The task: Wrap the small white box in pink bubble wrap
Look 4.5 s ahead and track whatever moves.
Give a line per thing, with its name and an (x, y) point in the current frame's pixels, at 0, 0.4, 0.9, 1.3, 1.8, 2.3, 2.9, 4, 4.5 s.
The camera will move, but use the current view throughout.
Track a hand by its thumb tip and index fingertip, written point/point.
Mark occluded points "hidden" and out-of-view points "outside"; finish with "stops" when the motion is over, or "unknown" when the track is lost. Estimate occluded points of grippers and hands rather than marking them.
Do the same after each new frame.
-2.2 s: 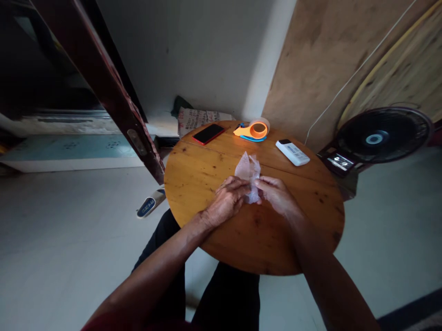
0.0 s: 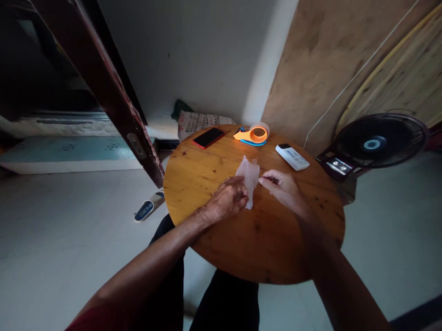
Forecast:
pink bubble wrap with small white box inside: (249, 182) (247, 180) (245, 175) (242, 174) (246, 176) (247, 177) (248, 176) (240, 192) (240, 193)
left hand: (245, 198)/(246, 199) (246, 198)/(245, 199) (246, 200)/(248, 199) (247, 200)/(248, 199) (246, 199)/(246, 199) (245, 200)/(247, 199) (246, 198)/(248, 199) (237, 195)/(241, 181) (237, 201)/(243, 188)
right hand: (259, 179)/(260, 181) (254, 176)/(247, 177) (251, 175)/(246, 175) (246, 168)/(239, 168) (262, 166)/(262, 166) (246, 170)/(247, 171) (250, 169)/(250, 169) unknown

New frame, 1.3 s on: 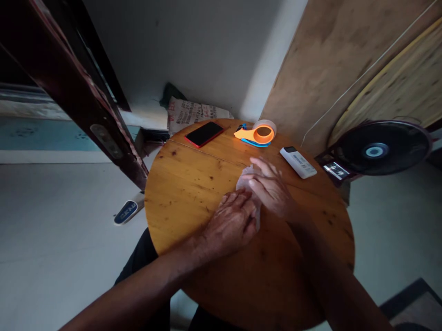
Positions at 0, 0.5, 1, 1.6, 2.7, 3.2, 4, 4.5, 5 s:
pink bubble wrap with small white box inside: (247, 187) (252, 189) (252, 190) (255, 190) (244, 209) (245, 211) (246, 208) (244, 204) (244, 203)
left hand: (253, 221)/(254, 219) (252, 220)/(252, 219) (251, 221)/(252, 219) (253, 219)/(255, 220) (241, 212)/(246, 195) (240, 221)/(248, 205) (245, 203)/(238, 201) (251, 207)/(250, 190) (250, 202)/(247, 190)
right hand: (253, 180)/(244, 178) (269, 175)/(268, 173) (251, 180)/(251, 180) (257, 181)/(256, 179) unknown

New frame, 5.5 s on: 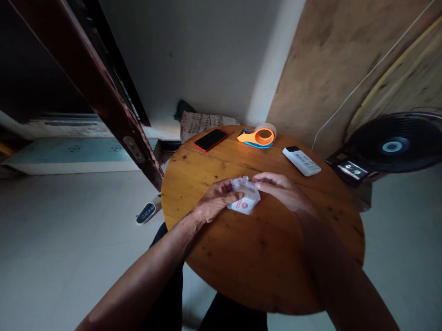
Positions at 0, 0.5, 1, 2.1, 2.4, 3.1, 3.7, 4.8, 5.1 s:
left hand: (247, 195)/(248, 180) (249, 198)/(249, 182) (248, 195)/(247, 184) (241, 193)/(243, 181) (242, 192)/(244, 183) (238, 187)/(242, 186) (239, 187)/(243, 191) (238, 184)/(241, 192) (239, 186)/(242, 187)
right hand: (255, 185)/(250, 181) (259, 179)/(256, 169) (250, 185)/(247, 177) (247, 185)/(237, 181) (247, 186)/(236, 182) (246, 188)/(235, 184) (248, 186)/(236, 184) (247, 190)/(233, 178) (248, 188)/(237, 177)

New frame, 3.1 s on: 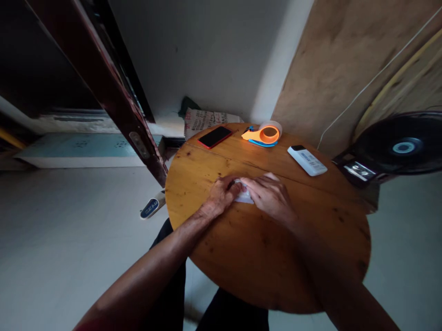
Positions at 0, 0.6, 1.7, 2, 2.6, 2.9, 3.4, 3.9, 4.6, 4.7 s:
right hand: (250, 186)/(239, 182) (252, 184)/(240, 181) (251, 188)/(237, 176) (252, 186)/(241, 174) (252, 187)/(242, 179) (246, 189)/(238, 180) (246, 190)/(238, 180) (246, 191)/(242, 175) (246, 198)/(242, 190) (246, 200)/(242, 191)

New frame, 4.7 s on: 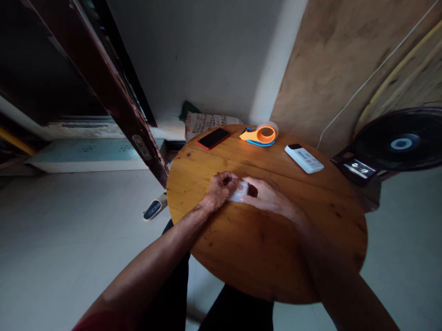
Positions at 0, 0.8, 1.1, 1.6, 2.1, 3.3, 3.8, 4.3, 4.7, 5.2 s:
left hand: (240, 181)/(239, 183) (242, 182)/(240, 183) (242, 182)/(240, 180) (230, 174)/(231, 172) (233, 181)/(232, 176) (238, 182)/(237, 177) stops
right hand: (243, 196)/(240, 188) (243, 197)/(240, 188) (243, 197)/(239, 187) (242, 199)/(240, 176) (245, 200)/(243, 175) (245, 197)/(237, 181) (245, 196)/(237, 181) (245, 196)/(241, 186) (246, 196)/(240, 183) (245, 195)/(239, 178)

